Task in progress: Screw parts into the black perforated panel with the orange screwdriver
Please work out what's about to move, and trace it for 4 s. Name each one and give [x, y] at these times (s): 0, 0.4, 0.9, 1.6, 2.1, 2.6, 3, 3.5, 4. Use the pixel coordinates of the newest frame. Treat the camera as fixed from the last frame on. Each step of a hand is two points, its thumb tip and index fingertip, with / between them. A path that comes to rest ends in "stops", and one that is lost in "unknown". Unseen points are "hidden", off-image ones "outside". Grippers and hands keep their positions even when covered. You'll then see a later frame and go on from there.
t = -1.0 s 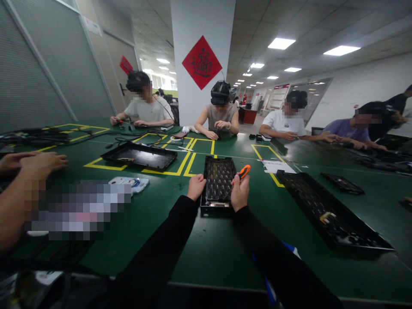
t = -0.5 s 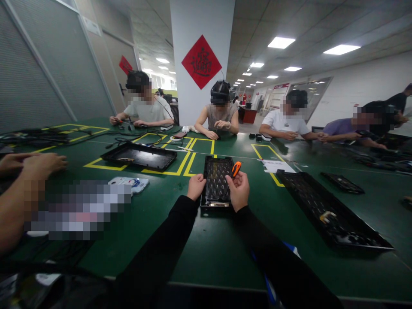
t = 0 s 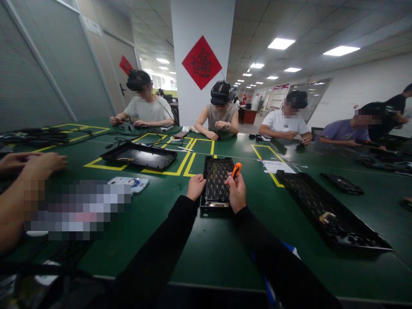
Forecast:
left hand: [204, 181]/[198, 183] [204, 181]/[198, 183] [205, 181]/[198, 183] [204, 179]/[198, 182] [205, 176]/[199, 179] [200, 178]/[196, 181] [196, 179]/[197, 179] [198, 180]/[199, 173] [200, 174]/[198, 170]

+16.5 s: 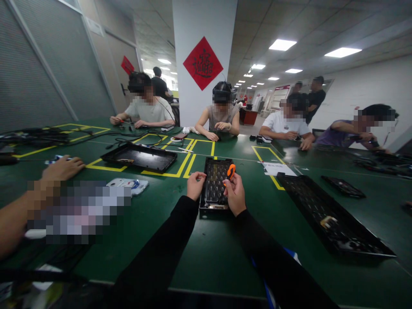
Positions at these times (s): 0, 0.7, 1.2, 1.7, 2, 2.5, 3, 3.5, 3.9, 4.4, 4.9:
orange screwdriver: [230, 175] [241, 173] [245, 174] [244, 173] [247, 173] [246, 173] [246, 173] [241, 174] [237, 172] [242, 172] [237, 174]
left hand: [205, 177]/[206, 176] [222, 198]/[221, 195] stops
right hand: [227, 181]/[229, 173] [236, 179]/[240, 173] [239, 179]/[242, 174] [240, 179]/[242, 174] [242, 179]/[244, 174] [242, 179]/[244, 175] [241, 179]/[244, 175] [234, 179]/[234, 177] [232, 180]/[229, 175] [234, 180]/[232, 177] [232, 180]/[230, 181]

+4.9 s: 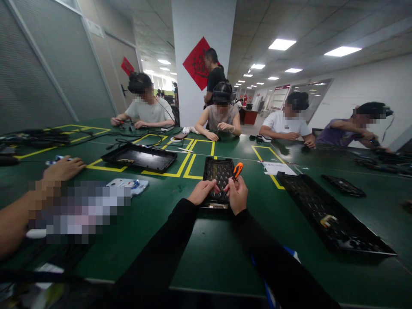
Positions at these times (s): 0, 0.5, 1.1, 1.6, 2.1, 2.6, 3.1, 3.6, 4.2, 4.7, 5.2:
orange screwdriver: [236, 173] [233, 174] stops
left hand: [216, 181]/[220, 192] [215, 180]/[220, 192] [216, 181]/[220, 192] [216, 182]/[219, 194] [205, 175]/[204, 184] [208, 177]/[207, 187] stops
right hand: [232, 180]/[230, 181] [229, 181]/[228, 183] [228, 182]/[227, 184] [226, 183]/[225, 185] [223, 182]/[227, 175] [228, 181]/[226, 178] [226, 180]/[229, 173] [225, 181]/[228, 176] [226, 181]/[230, 172] [228, 181]/[230, 170] [226, 181]/[226, 176]

